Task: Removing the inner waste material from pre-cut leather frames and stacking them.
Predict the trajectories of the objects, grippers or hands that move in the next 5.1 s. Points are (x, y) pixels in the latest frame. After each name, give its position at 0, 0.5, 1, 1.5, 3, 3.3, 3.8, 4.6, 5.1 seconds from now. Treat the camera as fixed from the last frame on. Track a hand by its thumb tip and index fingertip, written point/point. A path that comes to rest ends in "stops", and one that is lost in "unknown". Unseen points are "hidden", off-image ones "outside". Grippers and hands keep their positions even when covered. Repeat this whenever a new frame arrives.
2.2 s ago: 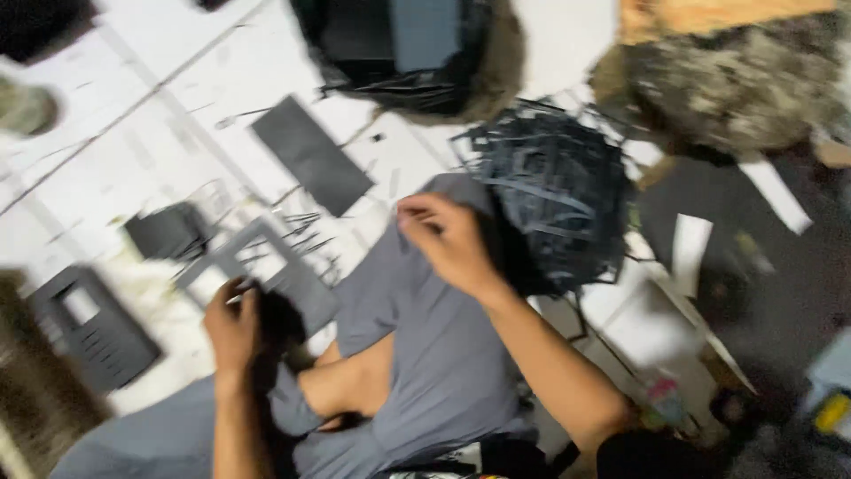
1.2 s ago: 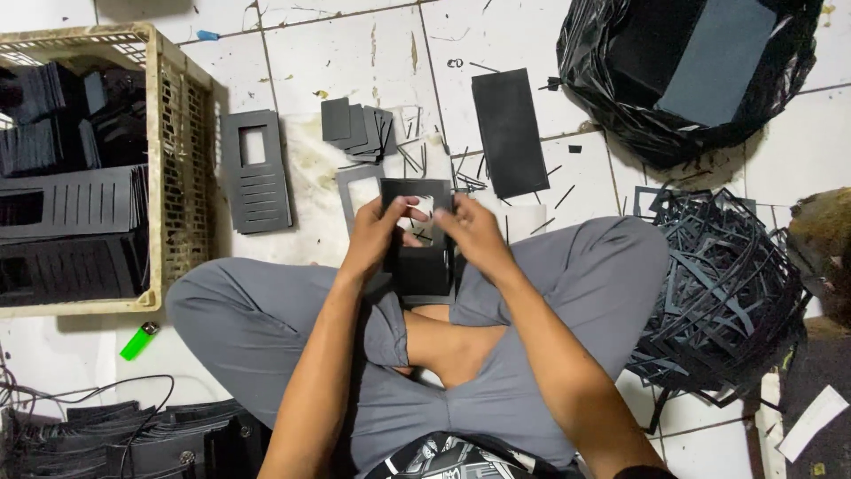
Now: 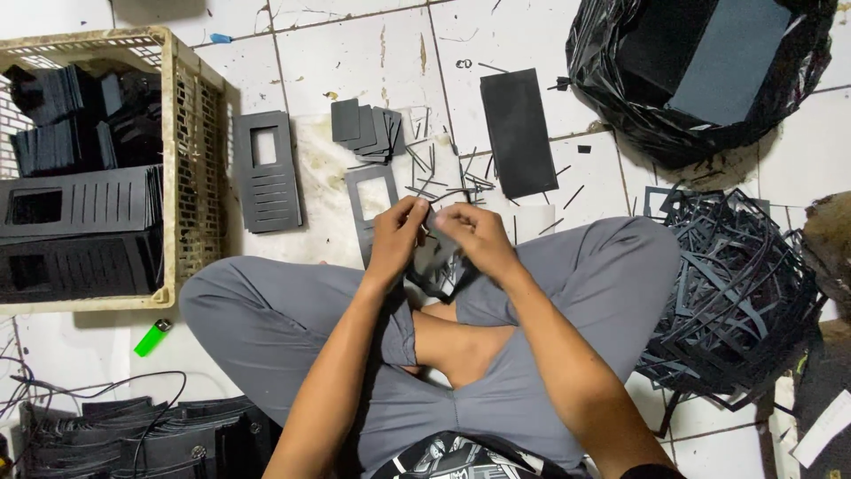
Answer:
black leather panel with window and slots: (433, 255) (429, 264) (451, 252) (398, 201) (433, 212) (433, 221) (421, 213) (425, 226) (427, 220)
left hand: (421, 203)/(431, 212) (421, 210)/(426, 223) (421, 203)/(451, 207) (383, 189)/(393, 192) (434, 219)/(431, 217) (445, 227)/(440, 223) (423, 209)/(422, 209) (440, 219)/(438, 220) (437, 216)/(432, 215)
right hand: (441, 221)/(438, 223) (432, 240)/(437, 246) (470, 215)/(467, 211) (422, 231)/(437, 227) (450, 237)/(448, 226) (455, 233)/(452, 231) (448, 226)/(446, 222) (450, 223)/(448, 216) (446, 224)/(449, 224)

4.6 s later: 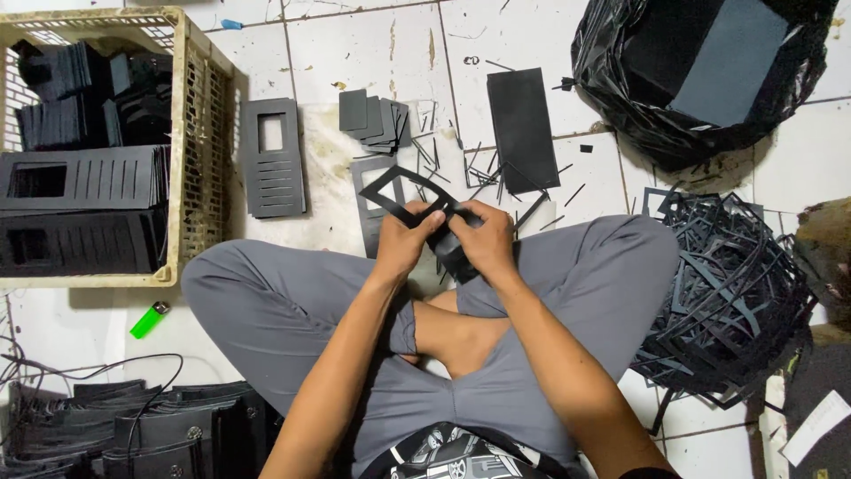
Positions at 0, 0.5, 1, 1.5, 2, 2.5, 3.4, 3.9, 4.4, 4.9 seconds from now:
black leather panel with window and slots: (428, 221) (431, 214) (426, 213) (442, 214) (442, 208) (429, 197) (429, 197) (428, 197) (431, 189) (423, 180)
left hand: (444, 214)/(442, 215) (442, 211)/(436, 210) (444, 219)/(441, 220) (438, 209)/(431, 208) (448, 215)/(443, 214) (437, 204)/(434, 204) (439, 200)/(435, 209) (450, 210)/(444, 210) (433, 204)/(423, 205) (418, 199)/(425, 202)
right hand: (454, 218)/(452, 212) (450, 219)/(453, 219) (457, 221)/(456, 219) (457, 215)/(454, 209) (458, 216)/(458, 215) (458, 215)/(456, 211) (459, 213)/(458, 219) (462, 217)/(458, 217) (465, 208)/(468, 193) (463, 215)/(462, 199)

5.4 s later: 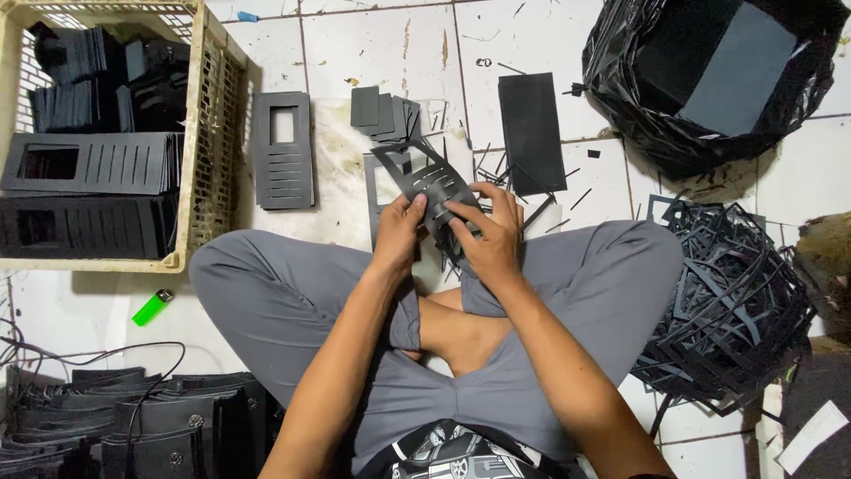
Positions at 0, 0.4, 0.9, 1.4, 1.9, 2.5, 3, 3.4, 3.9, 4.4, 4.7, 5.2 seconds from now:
black leather panel with window and slots: (429, 185) (421, 183) (423, 195) (417, 167) (422, 180) (433, 198) (438, 202) (435, 192) (436, 208) (439, 189) (439, 198) (434, 185)
left hand: (423, 196)/(430, 196) (412, 196)/(420, 196) (407, 197)/(414, 192) (414, 189)/(420, 188) (415, 190)/(418, 186) (427, 201)/(432, 196) (420, 196)/(423, 214) (428, 202)/(435, 218) (434, 205)/(441, 218) (418, 194)/(428, 209) (418, 188)/(430, 202) (416, 188)/(429, 196)
right hand: (448, 218)/(444, 205) (442, 222)/(441, 203) (439, 225)/(435, 219) (474, 205)/(484, 183) (445, 222)/(439, 204) (440, 221)/(442, 215) (484, 199)/(494, 185) (445, 213)/(445, 205) (445, 214)/(443, 209) (476, 202)/(485, 178) (462, 211)/(467, 180) (457, 216)/(464, 180)

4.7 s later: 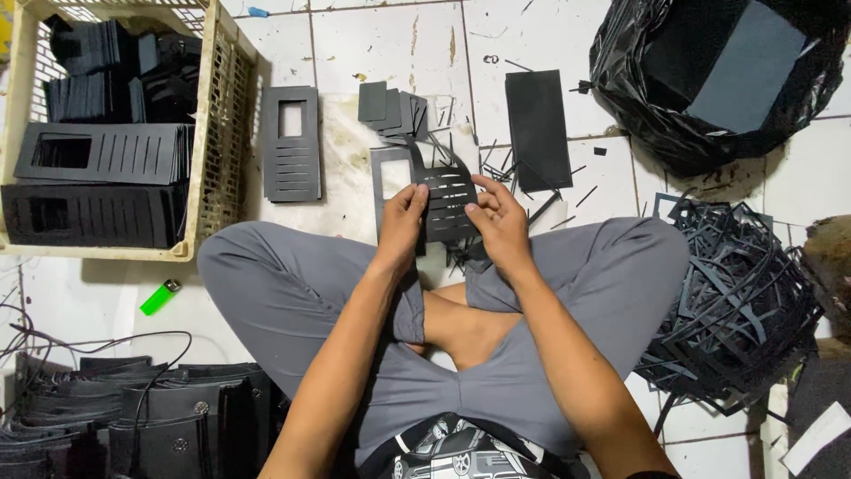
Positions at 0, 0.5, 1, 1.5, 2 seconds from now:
black leather panel with window and slots: (444, 194) (439, 182) (439, 196) (435, 180) (421, 175)
left hand: (424, 185)/(436, 199) (422, 184)/(435, 193) (416, 188)/(425, 196) (430, 193)/(430, 193) (402, 192)/(397, 183)
right hand: (467, 208)/(473, 176) (462, 212)/(469, 177) (454, 214)/(464, 176) (446, 215)/(447, 205) (516, 197)/(515, 179)

